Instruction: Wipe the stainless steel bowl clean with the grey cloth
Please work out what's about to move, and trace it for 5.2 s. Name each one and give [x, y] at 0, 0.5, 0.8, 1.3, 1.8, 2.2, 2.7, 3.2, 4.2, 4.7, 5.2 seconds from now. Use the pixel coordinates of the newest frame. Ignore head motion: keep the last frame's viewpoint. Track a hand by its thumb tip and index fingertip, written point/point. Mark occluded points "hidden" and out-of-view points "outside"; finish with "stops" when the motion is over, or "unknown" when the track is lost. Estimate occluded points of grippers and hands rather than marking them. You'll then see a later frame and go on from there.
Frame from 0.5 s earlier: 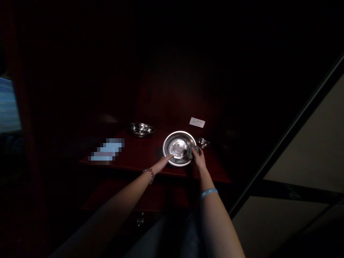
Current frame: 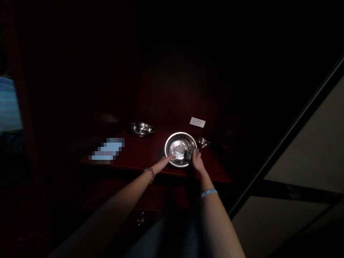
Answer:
large stainless steel bowl: [180, 149] [180, 149] [181, 149] [180, 148] [177, 146] [173, 143] [178, 143] stops
grey cloth: [193, 152] [193, 152] [194, 152] [194, 151] [190, 151] [182, 154] [192, 149] [197, 146] [192, 153] [191, 154] [186, 153]
left hand: [176, 155]/[176, 156] [176, 155]/[176, 157] [176, 157]/[177, 157] [175, 155]/[175, 155] [170, 149]/[171, 150] [169, 148]/[171, 150] [173, 150]/[175, 150] [173, 150]/[174, 152] [174, 151]/[175, 154] stops

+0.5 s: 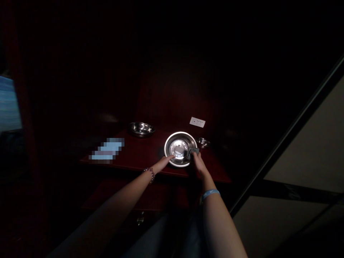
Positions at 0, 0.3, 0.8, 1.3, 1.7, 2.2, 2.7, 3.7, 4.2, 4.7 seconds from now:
large stainless steel bowl: [180, 149] [181, 148] [180, 148] [177, 146] [173, 143] [178, 143] stops
grey cloth: [193, 152] [193, 152] [194, 151] [190, 151] [182, 153] [191, 149] [196, 146] [192, 153] [191, 153] [186, 153]
left hand: [175, 155]/[176, 157] [176, 157]/[177, 157] [175, 155]/[175, 155] [170, 149]/[171, 150] [169, 148]/[171, 150] [173, 150]/[175, 150] [173, 149]/[174, 152] [174, 151]/[174, 154] stops
right hand: [192, 152]/[192, 152] [192, 151]/[190, 154] [191, 152]/[191, 154] [188, 151]/[188, 153] [179, 153]/[176, 156] [189, 149]/[191, 151] [194, 147]/[197, 147] [188, 153]/[188, 157] [186, 153]/[186, 157] [181, 152]/[179, 155]

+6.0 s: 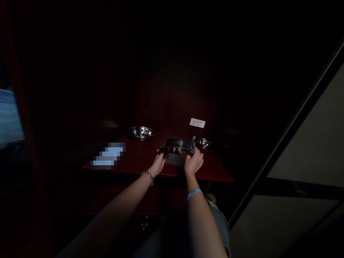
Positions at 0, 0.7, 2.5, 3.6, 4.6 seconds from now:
grey cloth: [193, 145] [194, 148] [191, 150] [186, 153] hidden
right hand: [192, 155]/[193, 148] [191, 153]/[193, 151] [188, 152]/[190, 153] [182, 152]/[183, 154] unknown

